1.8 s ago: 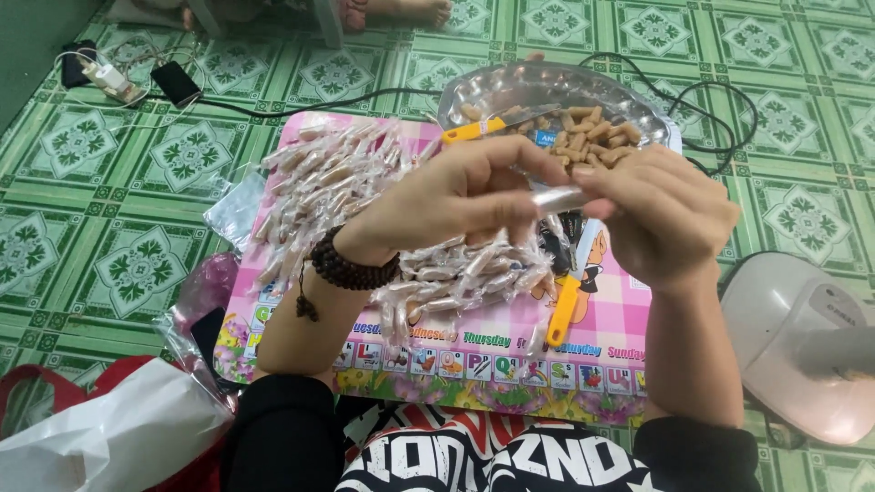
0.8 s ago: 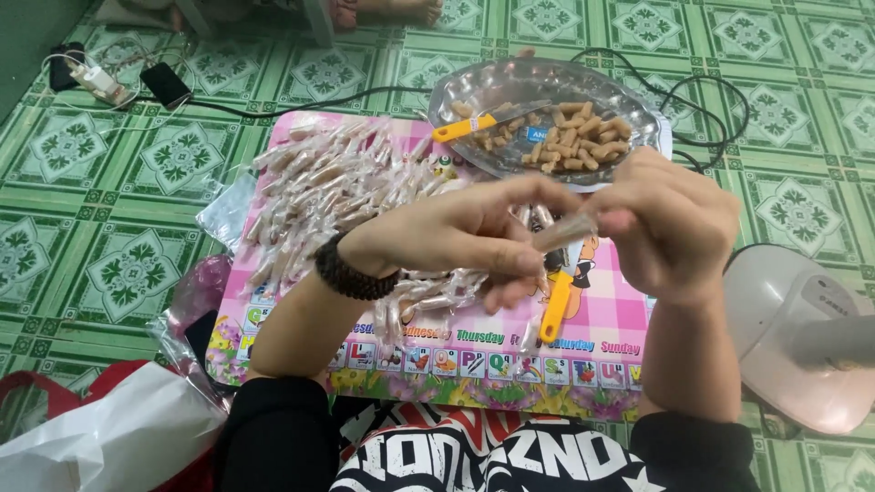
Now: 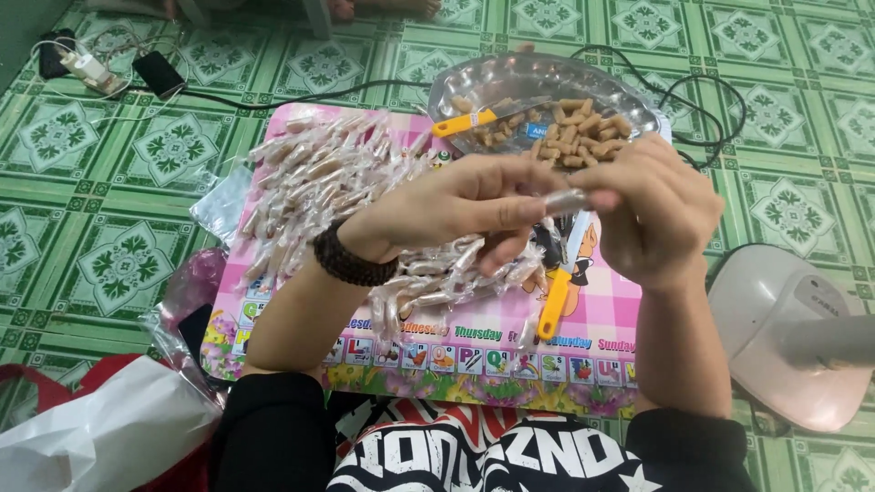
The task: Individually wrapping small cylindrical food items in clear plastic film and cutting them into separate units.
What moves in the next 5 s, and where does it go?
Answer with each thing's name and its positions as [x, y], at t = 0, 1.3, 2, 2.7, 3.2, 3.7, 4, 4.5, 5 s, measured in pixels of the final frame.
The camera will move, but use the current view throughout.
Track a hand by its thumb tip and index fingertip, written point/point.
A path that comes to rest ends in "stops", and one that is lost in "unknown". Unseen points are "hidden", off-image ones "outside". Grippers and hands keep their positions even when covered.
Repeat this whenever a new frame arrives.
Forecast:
plastic-wrapped candy piece: [563, 202] [563, 197] [545, 197] [577, 169] [566, 203] [578, 175] hidden hidden hidden
left hand: [534, 213]/[562, 206] [549, 226]/[563, 158] [522, 170]/[534, 226] [560, 172]/[573, 131] [536, 187]/[547, 230] [558, 198]/[581, 159] [485, 224]/[489, 184] [475, 218]/[474, 207] [512, 191]/[508, 175]
right hand: [586, 191]/[574, 186] [596, 165]/[590, 193] [568, 208]/[564, 178] [609, 143]/[593, 179] [587, 209]/[584, 185] [581, 136]/[585, 187] [557, 168]/[576, 202] [534, 190]/[548, 183] [530, 191]/[528, 185]

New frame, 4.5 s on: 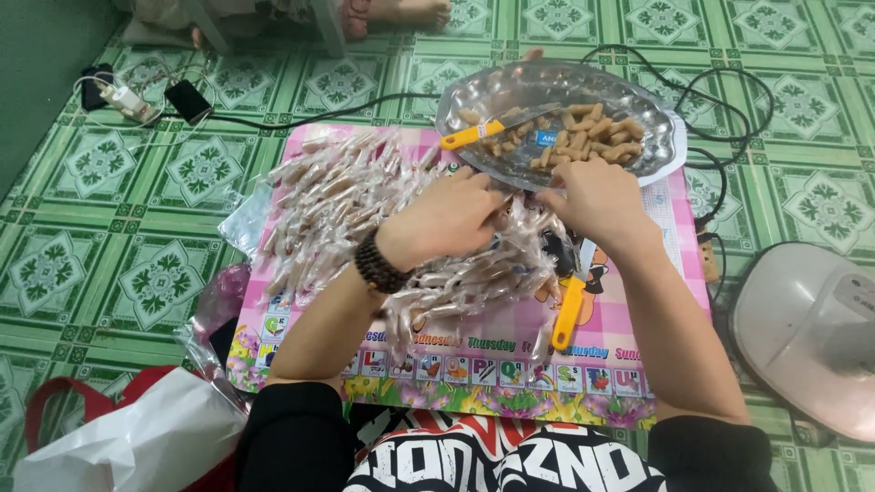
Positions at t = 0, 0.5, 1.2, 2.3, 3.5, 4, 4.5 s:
plastic-wrapped candy piece: hidden hidden hidden [502, 209] [528, 199] [553, 201] [545, 221]
left hand: [487, 226]/[485, 215] [517, 200]/[513, 184] [462, 196]/[460, 171] [478, 212]/[472, 203] [521, 214]/[530, 192] [527, 202]/[525, 187] [506, 246]/[502, 248]
right hand: [546, 195]/[561, 188] [537, 199]/[535, 193] [545, 217]/[547, 218] [523, 222]/[506, 206] [547, 218]/[544, 190] [589, 216]/[569, 224] [572, 220]/[567, 210]

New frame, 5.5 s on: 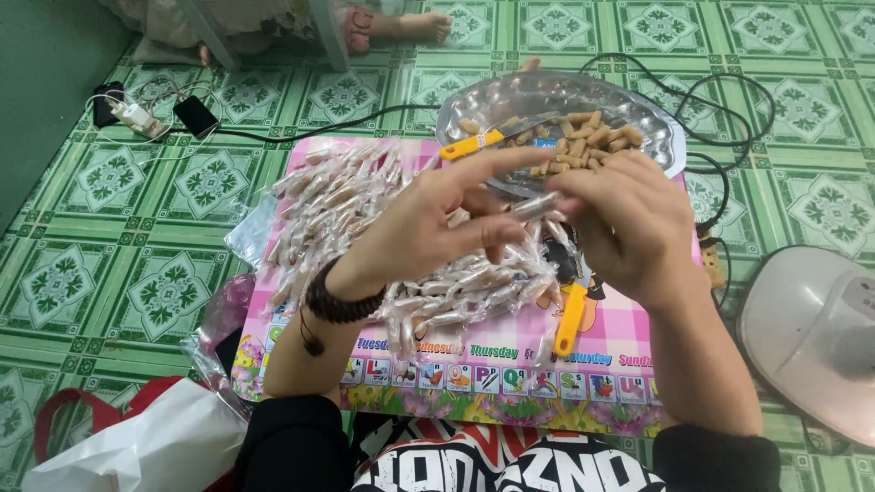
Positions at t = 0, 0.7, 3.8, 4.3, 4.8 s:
plastic-wrapped candy piece: [536, 206] [518, 203] hidden hidden hidden
left hand: [517, 235]/[540, 158] [501, 199]/[505, 220] [372, 208]/[380, 198] [349, 188]/[350, 188] [327, 186]/[330, 182]
right hand: [553, 196]/[552, 185] [543, 224]/[530, 191] unknown

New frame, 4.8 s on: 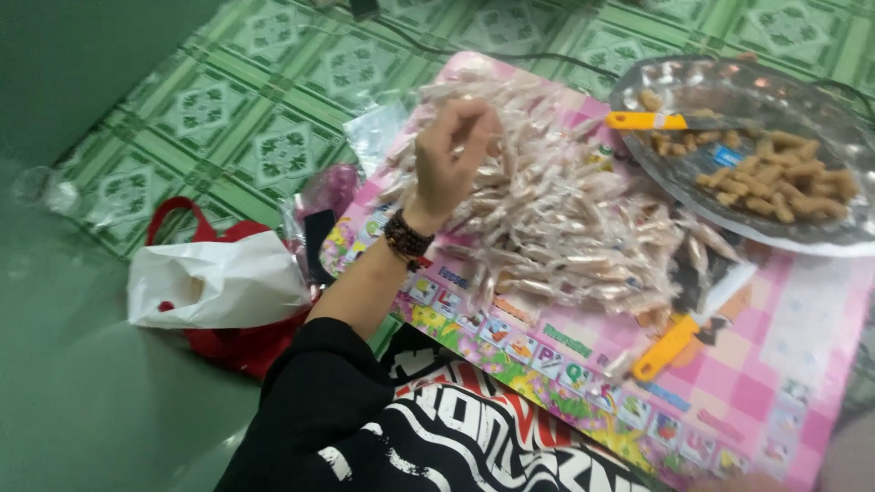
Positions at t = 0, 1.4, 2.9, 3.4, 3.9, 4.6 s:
left hand: [490, 117]/[493, 115] [603, 261]/[622, 261] [620, 252]/[618, 258] [616, 246]/[605, 274] [619, 263]/[612, 282] [624, 285]/[634, 273]
right hand: [766, 301]/[798, 243] [664, 296]/[643, 280] [653, 290]/[654, 265] [660, 286]/[659, 264] [660, 287]/[655, 273] [669, 286]/[644, 308]

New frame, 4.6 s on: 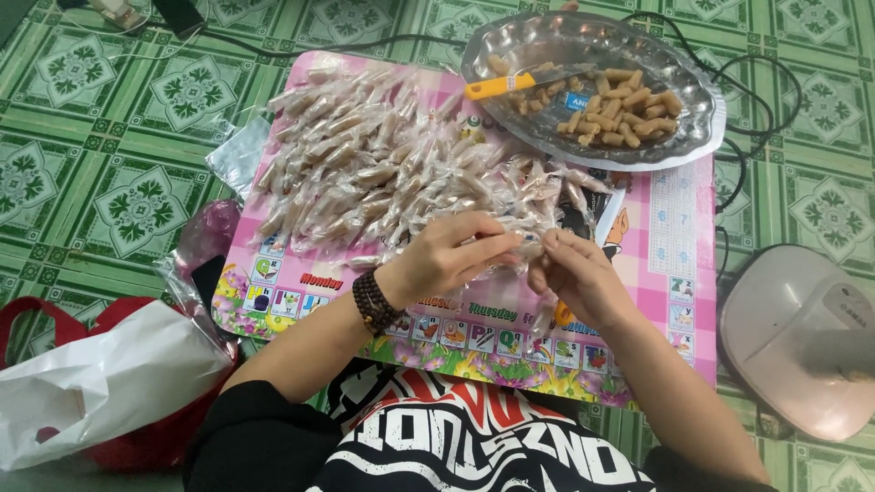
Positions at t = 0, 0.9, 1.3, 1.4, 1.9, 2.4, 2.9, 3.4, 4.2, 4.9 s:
left hand: [512, 253]/[517, 239] [496, 226]/[510, 220] [505, 235]/[510, 242] [508, 240]/[513, 237] [506, 252]/[516, 244] [521, 271]/[526, 277] [511, 266]/[527, 270] [505, 257]/[523, 241] [508, 254]/[520, 239] [507, 260]/[527, 256]
right hand: [556, 238]/[541, 265] [531, 257]/[525, 253] [534, 265]/[527, 257] [535, 262]/[530, 256] [543, 256]/[533, 260] [547, 246]/[543, 282] [548, 246]/[538, 275] [557, 245]/[543, 255] [553, 244]/[544, 255] [546, 248]/[543, 277]

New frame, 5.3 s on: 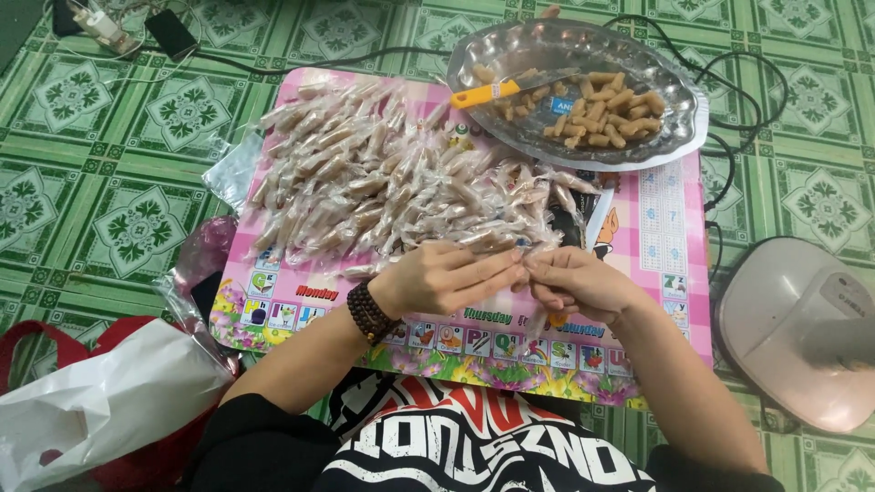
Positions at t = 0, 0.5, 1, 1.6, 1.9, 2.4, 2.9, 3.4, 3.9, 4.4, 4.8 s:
plastic-wrapped candy piece: [526, 267] [524, 261] [525, 251] [527, 254] [520, 251] [520, 247] [518, 249] [516, 249] [506, 256] stops
left hand: [501, 273]/[525, 273] [501, 262]/[524, 254] [506, 263]/[520, 241] [502, 259]/[517, 247] [500, 248]/[510, 232] [503, 257]/[515, 232] [505, 261]/[516, 236] [504, 260]/[516, 235] [507, 269]/[517, 236] stops
right hand: [532, 260]/[529, 294] [539, 248]/[525, 268] [545, 239]/[531, 237] [555, 241]/[542, 236] [544, 260]/[551, 255] [524, 262]/[541, 239] [521, 267]/[533, 245] [514, 272]/[525, 243] [510, 277]/[516, 259] [522, 278]/[536, 270] [525, 274]/[539, 268]

